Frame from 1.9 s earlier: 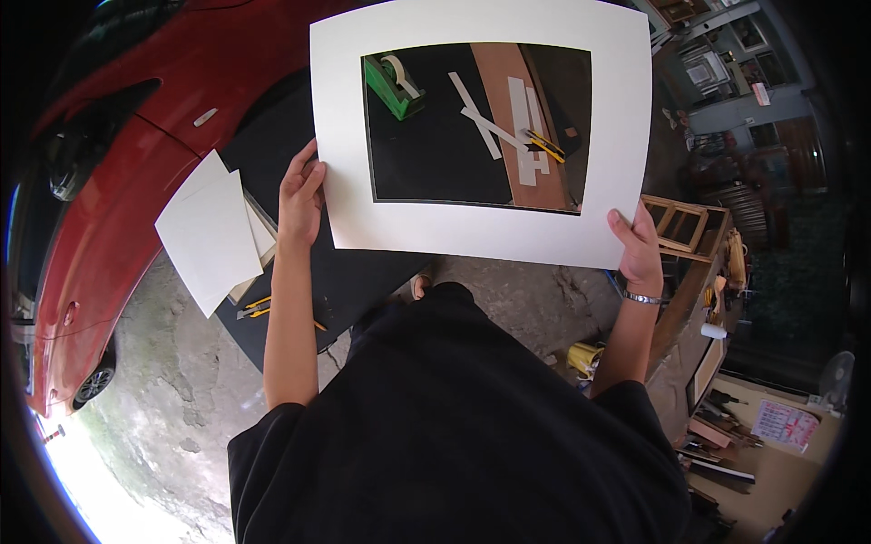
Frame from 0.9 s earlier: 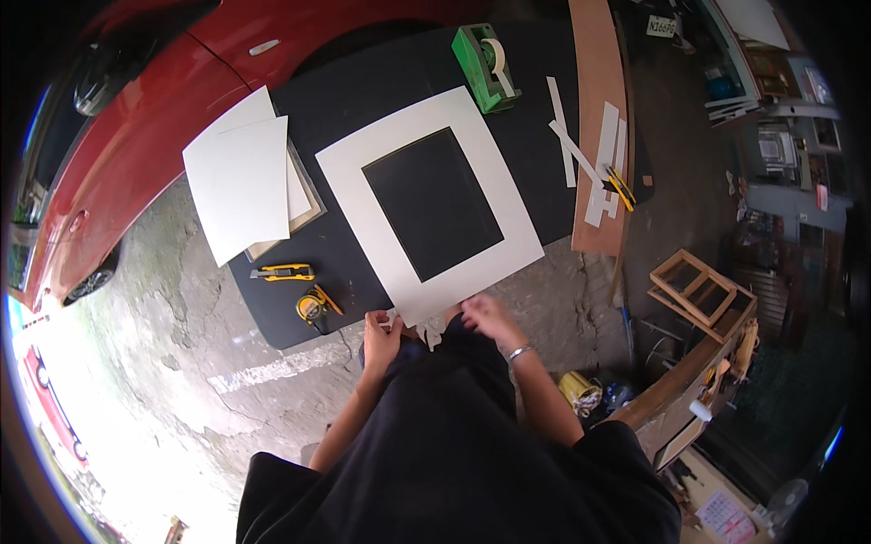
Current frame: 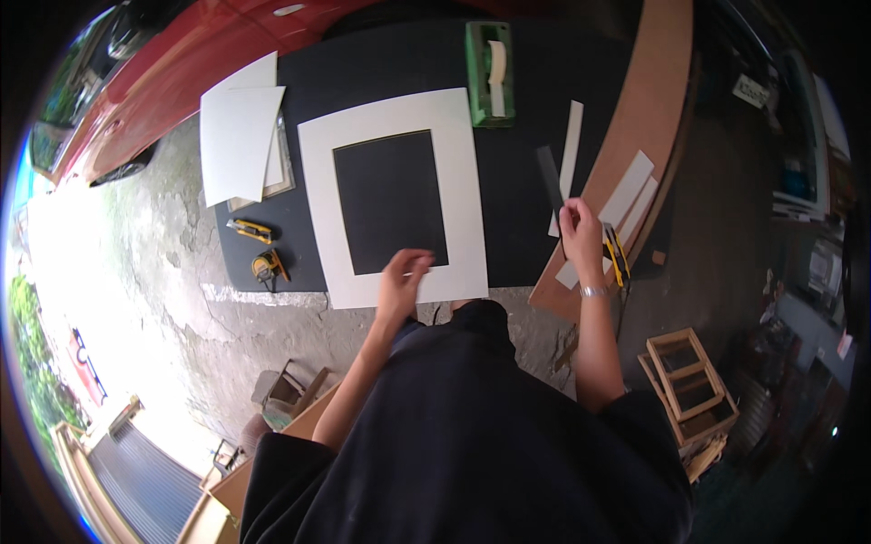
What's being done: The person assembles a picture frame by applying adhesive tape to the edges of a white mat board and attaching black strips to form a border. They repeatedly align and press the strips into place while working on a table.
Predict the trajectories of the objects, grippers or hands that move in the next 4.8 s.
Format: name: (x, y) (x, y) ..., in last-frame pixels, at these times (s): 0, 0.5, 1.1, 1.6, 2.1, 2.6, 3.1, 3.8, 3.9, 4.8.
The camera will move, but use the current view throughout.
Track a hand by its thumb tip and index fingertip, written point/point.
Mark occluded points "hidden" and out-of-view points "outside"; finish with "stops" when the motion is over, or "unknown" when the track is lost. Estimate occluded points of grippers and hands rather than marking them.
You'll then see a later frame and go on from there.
short black-and-white strip: (555, 193) (411, 265) (393, 282) (578, 173) (624, 159) stops
long black-and-white strip: (568, 167) (568, 167) (568, 167) (568, 167) (569, 165) (555, 188) (455, 257) (358, 207) (388, 170) (398, 240)
left hand: (424, 259)/(426, 255) (396, 249)/(401, 239) (395, 280)/(404, 282) (423, 269)/(430, 265) (436, 276)/(442, 275) (433, 260)/(445, 262) (465, 267)/(465, 266) (341, 224)/(326, 197) (288, 214)/(284, 189) (430, 276)/(427, 261)
right hand: (564, 211)/(568, 206) (479, 279)/(479, 277) (461, 281)/(463, 283) (585, 207)/(580, 208) (557, 203)/(575, 192) (546, 223)/(551, 223) (489, 216)/(481, 209) (462, 222)/(464, 222) (458, 216)/(454, 218) (512, 102)/(516, 111)

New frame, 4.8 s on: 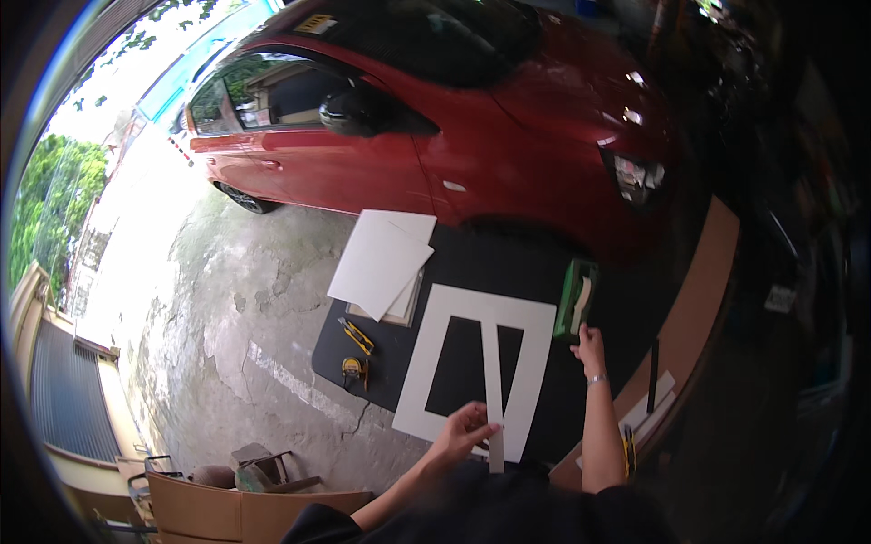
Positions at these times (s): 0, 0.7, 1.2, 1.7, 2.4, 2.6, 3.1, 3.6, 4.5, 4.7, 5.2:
long black-and-white strip: (493, 390) (453, 370) (475, 363) (486, 352) (487, 353) (488, 357) (465, 371) (464, 370) (484, 371) (516, 372) (528, 381)
small piece of masking tape: hidden (580, 327) (520, 389) (499, 396) (499, 396) (501, 399) (496, 402) (495, 401) (510, 405) (534, 421) (538, 431)
small piece of masking tape: hidden hidden hidden hidden hidden hidden hidden hidden (555, 347) (551, 341) (531, 352)
left hand: (499, 422)/(498, 414) (462, 396)/(464, 395) (479, 392)/(480, 379) (489, 391)/(489, 376) (490, 392)/(490, 377) (490, 395)/(491, 381) (465, 370)/(461, 371) (461, 361)/(457, 361) (479, 359)/(472, 339) (510, 362)/(509, 336) (523, 373)/(522, 344)
right hand: (584, 323)/(585, 330) (580, 329)/(580, 329) (522, 387)/(523, 379) (506, 392)/(509, 394) (503, 393)/(509, 393) (497, 396)/(512, 393) (501, 422)/(503, 423) (574, 322)/(573, 326) (555, 352)/(558, 344) (553, 342)/(554, 340) (540, 349)/(541, 348)

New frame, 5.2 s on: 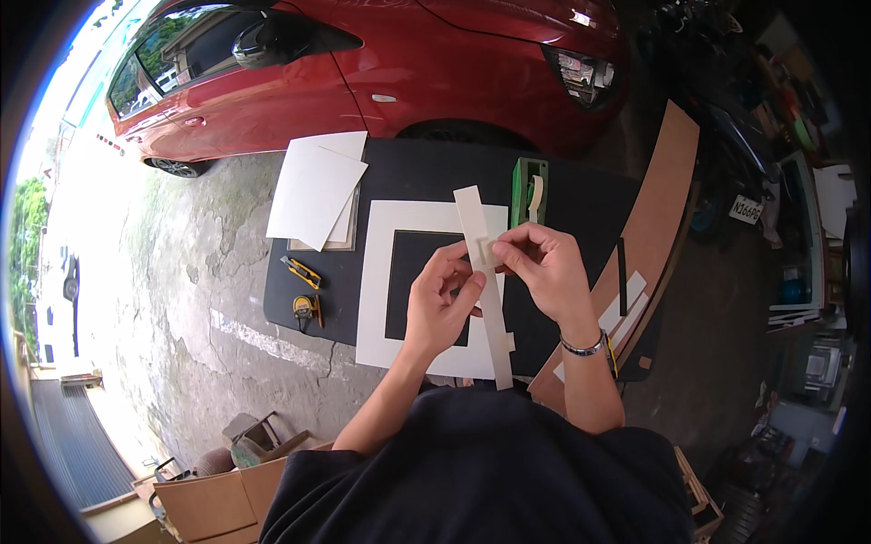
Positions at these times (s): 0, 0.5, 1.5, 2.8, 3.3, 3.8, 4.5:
long black-and-white strip: (487, 287) (491, 291) (512, 364) (603, 407) (565, 416) (485, 409) (324, 311)
small piece of masking tape: (508, 343) (516, 338) hidden hidden hidden hidden (356, 341)
small piece of masking tape: (486, 252) (487, 263) (515, 334) hidden hidden (483, 377) (317, 284)
left hand: (479, 277)/(474, 244) (478, 277)/(473, 250) (505, 343)/(504, 316) (611, 397)/(610, 395) (567, 401)/(563, 404) (476, 394)/(471, 396) (315, 300)/(316, 300)
right hand: (495, 247)/(496, 246) (491, 253)/(495, 250) (515, 343)/(533, 326) (644, 458)/(656, 454) unknown

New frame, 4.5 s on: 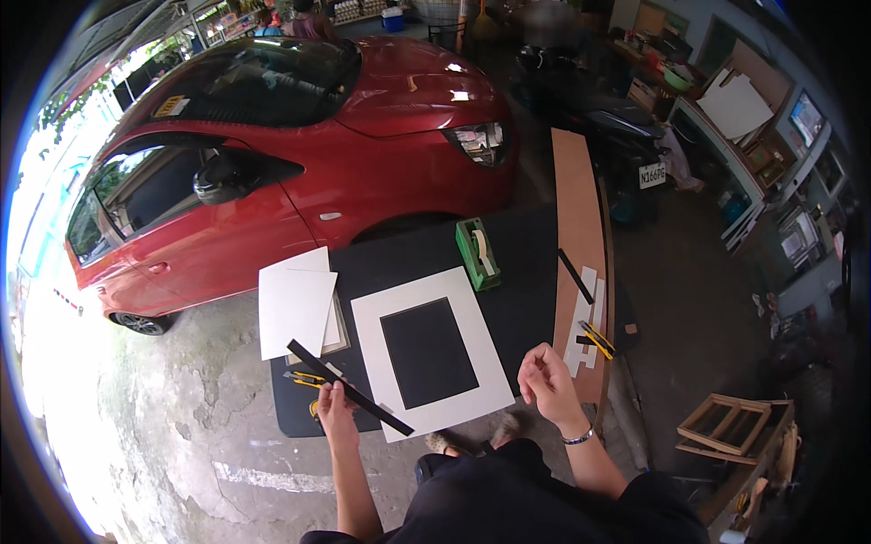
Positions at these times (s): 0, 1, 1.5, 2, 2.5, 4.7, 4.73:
white window mat board: (429, 354) (428, 353) (422, 354) (413, 337) stops
long black-and-white strip: (348, 390) (417, 353) (411, 340) (452, 360) (454, 349) (452, 339) (452, 339)
small piece of masking tape: (385, 408) (447, 368) (437, 352) (460, 381) hidden hidden hidden
small piece of masking tape: (335, 369) (415, 342) (413, 331) (457, 349) hidden hidden hidden
left hand: (338, 383)/(338, 384) (411, 351)/(413, 352) (410, 340)/(412, 341) (448, 357)/(451, 362) (456, 346)/(461, 350) (451, 327)/(456, 330) (451, 326)/(456, 329)
right hand: (531, 363)/(532, 376) (462, 345)/(485, 318) (471, 334)/(485, 329) (473, 316)/(476, 321) (470, 302)/(468, 307) (453, 289)/(445, 294) (453, 289)/(445, 294)

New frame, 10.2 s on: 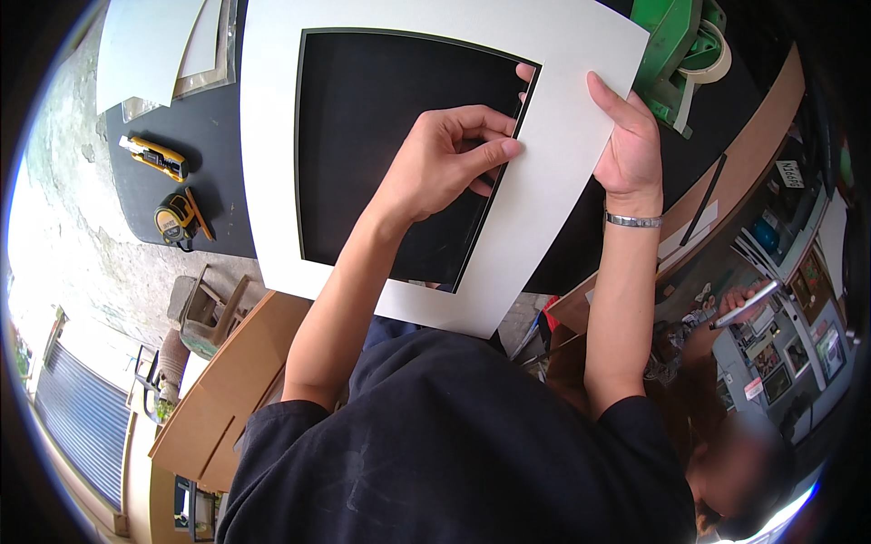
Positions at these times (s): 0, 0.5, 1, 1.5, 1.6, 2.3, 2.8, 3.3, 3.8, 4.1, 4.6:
white window mat board: (407, 158) (410, 159) (421, 154) (424, 154) (424, 154) (416, 158) (409, 160) (411, 163) (412, 163) (412, 163) (412, 152)
left hand: (524, 143)/(520, 139) (520, 143)/(519, 139) (512, 142)/(510, 137) (512, 144)/(509, 138) (512, 144)/(509, 138) (512, 146)/(511, 137) (516, 144)/(515, 139) (523, 147)/(520, 141) (522, 146)/(519, 140) (524, 146)/(519, 143) (505, 142)/(500, 144)
right hand: (597, 71)/(553, 44) (600, 75)/(551, 49) (596, 75)/(550, 45) (595, 77)/(552, 47) (594, 77)/(551, 48) (596, 77)/(550, 49) (598, 77)/(551, 49) (600, 79)/(558, 50) (600, 80)/(557, 49) (600, 81)/(555, 52) (564, 118)/(536, 107)

